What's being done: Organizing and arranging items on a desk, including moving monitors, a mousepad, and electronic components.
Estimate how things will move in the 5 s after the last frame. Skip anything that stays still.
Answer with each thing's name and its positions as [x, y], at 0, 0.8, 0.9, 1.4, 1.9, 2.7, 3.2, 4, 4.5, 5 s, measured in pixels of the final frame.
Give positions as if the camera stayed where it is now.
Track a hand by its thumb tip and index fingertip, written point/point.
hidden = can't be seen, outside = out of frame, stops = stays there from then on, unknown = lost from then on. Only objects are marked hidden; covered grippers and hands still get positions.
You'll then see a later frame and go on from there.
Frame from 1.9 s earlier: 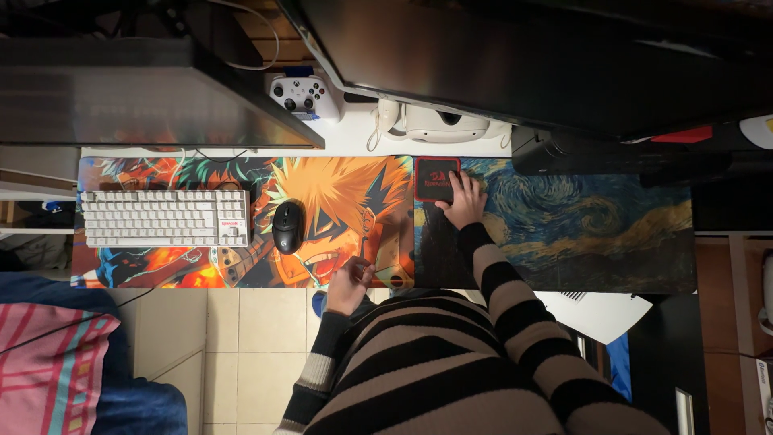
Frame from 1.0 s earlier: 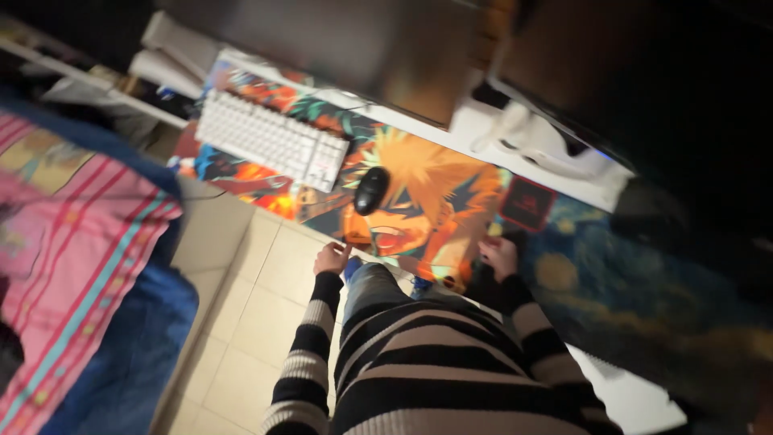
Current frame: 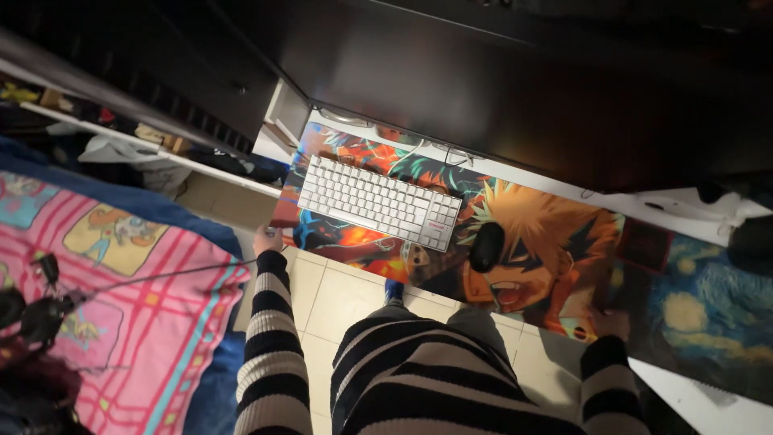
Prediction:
white keyboard: [379, 203] [379, 203] [379, 203] [379, 203] [379, 203] [379, 203] [379, 203] [398, 197] [396, 201] [389, 201]
orange anime desk mat: [444, 230] [452, 234] [448, 233] [453, 233] [450, 232] [459, 230] [453, 230] [463, 220] stops
left hand: [284, 222]/[266, 218] [294, 217]/[278, 213] [294, 217]/[277, 215] [292, 219]/[279, 218] [287, 215]/[275, 215] [298, 218]/[291, 212] [290, 217]/[283, 215] [334, 188]/[320, 183] [327, 192]/[314, 188] [321, 194]/[309, 189]
right hand: [581, 306]/[604, 312] [596, 324]/[612, 334] [595, 323]/[611, 333] [601, 320]/[618, 331] [601, 321]/[617, 334] [609, 329]/[616, 332] [605, 333]/[615, 335] [460, 223]/[464, 216] [453, 232]/[456, 224] [448, 237]/[455, 226]

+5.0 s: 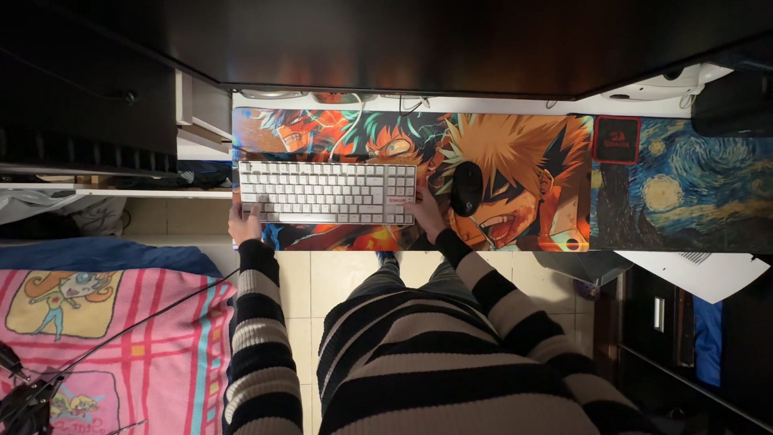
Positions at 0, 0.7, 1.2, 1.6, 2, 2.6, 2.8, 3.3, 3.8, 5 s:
white keyboard: [327, 192] [327, 193] [330, 196] [329, 197] [328, 198] [332, 195] [332, 197] [332, 199] [341, 201] [341, 201]
left hand: [257, 203]/[242, 200] [258, 203]/[240, 200] [258, 207]/[244, 202] [254, 212]/[241, 207] [253, 209]/[242, 205] [258, 208]/[243, 205] [256, 208]/[243, 205] [255, 212]/[245, 209] [243, 226]/[248, 230] [508, 257]/[502, 220]
right hand: [404, 203]/[408, 188] [412, 185]/[410, 179] [412, 186]/[409, 182] [410, 191]/[412, 185] [435, 191]/[460, 173] [441, 205]/[476, 182] [410, 211]/[426, 190] [408, 201]/[409, 189] [413, 225]/[416, 215] [542, 245]/[543, 215]

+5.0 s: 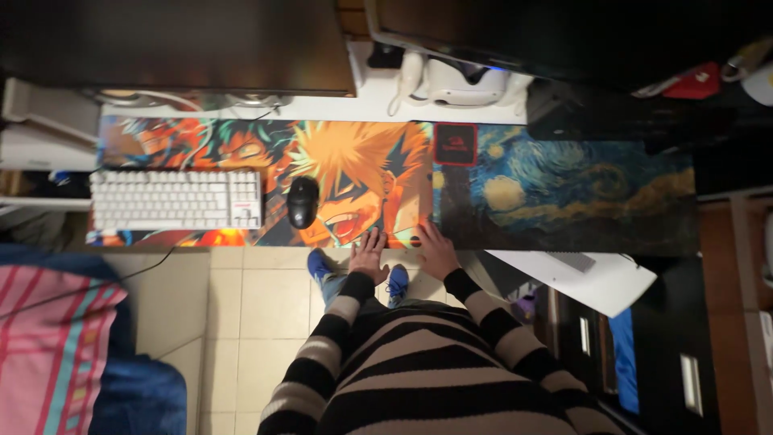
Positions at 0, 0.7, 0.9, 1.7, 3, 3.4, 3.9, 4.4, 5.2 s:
left hand: [388, 268]/[383, 231] [385, 226]/[427, 226] [360, 205]/[381, 192] [424, 289]/[418, 276] [433, 283]/[428, 278] [432, 281]/[429, 280] [426, 273]/[424, 273] [426, 268]/[419, 264] [369, 240]/[364, 239]
right hand: [419, 257]/[417, 226] [373, 261]/[363, 222] [376, 257]/[369, 215] [427, 261]/[422, 253] [389, 286]/[383, 275] [384, 298]/[383, 275] [384, 292]/[386, 272] [399, 265]/[394, 253] [345, 238]/[335, 254]

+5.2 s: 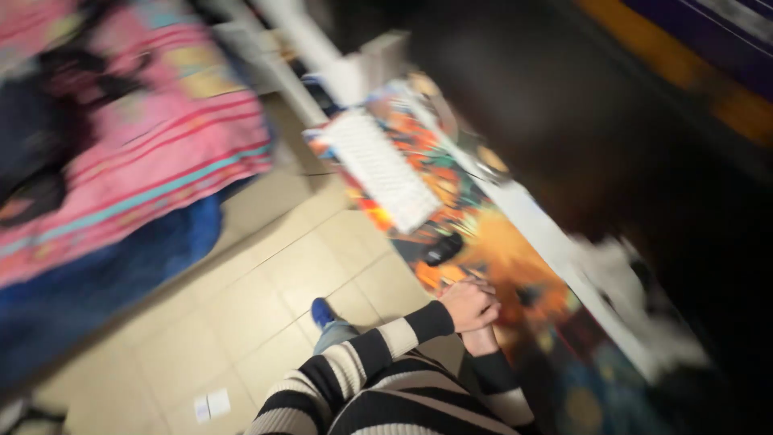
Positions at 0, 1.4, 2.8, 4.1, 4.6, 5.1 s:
long black plastic stand: hidden outside outside outside outside [62, 352]
long black plastic stand: hidden outside outside outside outside [85, 398]
left hand: [491, 316]/[485, 310] [60, 204]/[69, 213] outside outside [71, 139]/[84, 129] [148, 346]/[198, 335]
right hand: [472, 292]/[451, 292] [70, 173]/[71, 186] outside outside [65, 162]/[110, 145] [169, 361]/[219, 378]

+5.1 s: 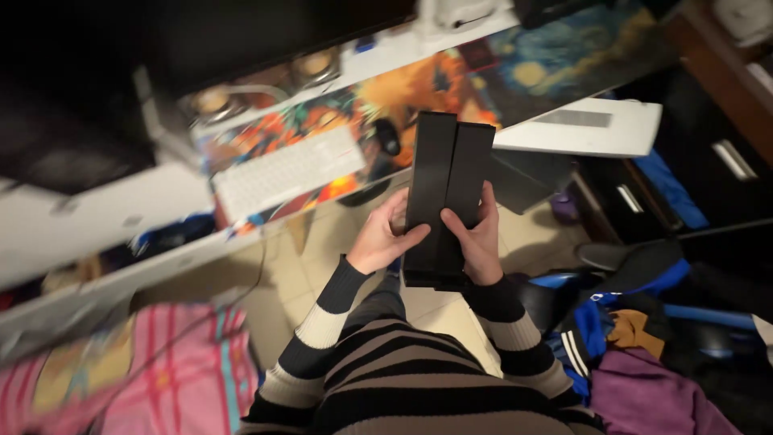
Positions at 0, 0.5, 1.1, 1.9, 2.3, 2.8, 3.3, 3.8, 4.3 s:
long black plastic stand: [429, 199] [480, 154] [527, 123] [590, 76] [591, 69] [587, 66] [592, 64] [582, 85] [582, 85]
long black plastic stand: [466, 203] [506, 162] [609, 96] [621, 62] [620, 51] [614, 52] [615, 51] [601, 73] [601, 73]
left hand: [426, 232]/[424, 187] [476, 175]/[478, 146] [543, 129]/[535, 120] [611, 77]/[587, 74] [611, 66]/[595, 70] [613, 65]/[602, 68] [617, 62]/[606, 66] [576, 136]/[568, 142] [505, 172]/[502, 173]
right hand: [442, 212]/[462, 178] [502, 156]/[519, 140] [611, 86]/[620, 72] [633, 52]/[644, 35] [633, 47]/[647, 24] [631, 42]/[644, 18] [634, 40]/[650, 13] [611, 76]/[610, 64] [500, 154]/[495, 162]

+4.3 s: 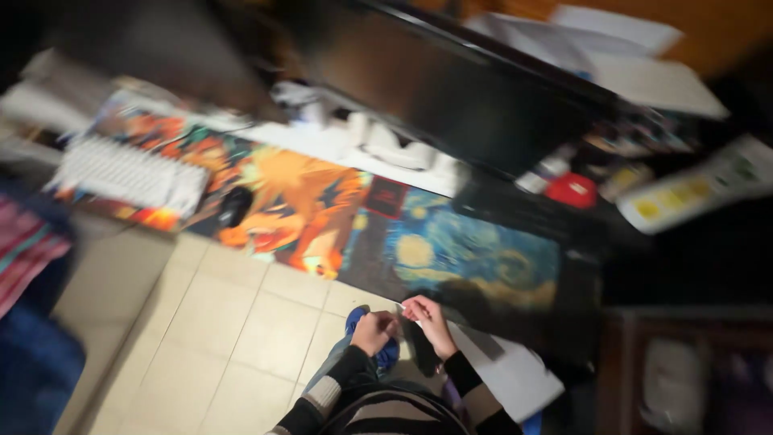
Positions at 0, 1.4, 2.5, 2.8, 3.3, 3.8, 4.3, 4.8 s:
left hand: [395, 323]/[394, 320] [112, 266]/[118, 266] outside outside outside outside outside outside
right hand: [410, 303]/[403, 306] [151, 239]/[154, 241] outside outside outside outside outside outside

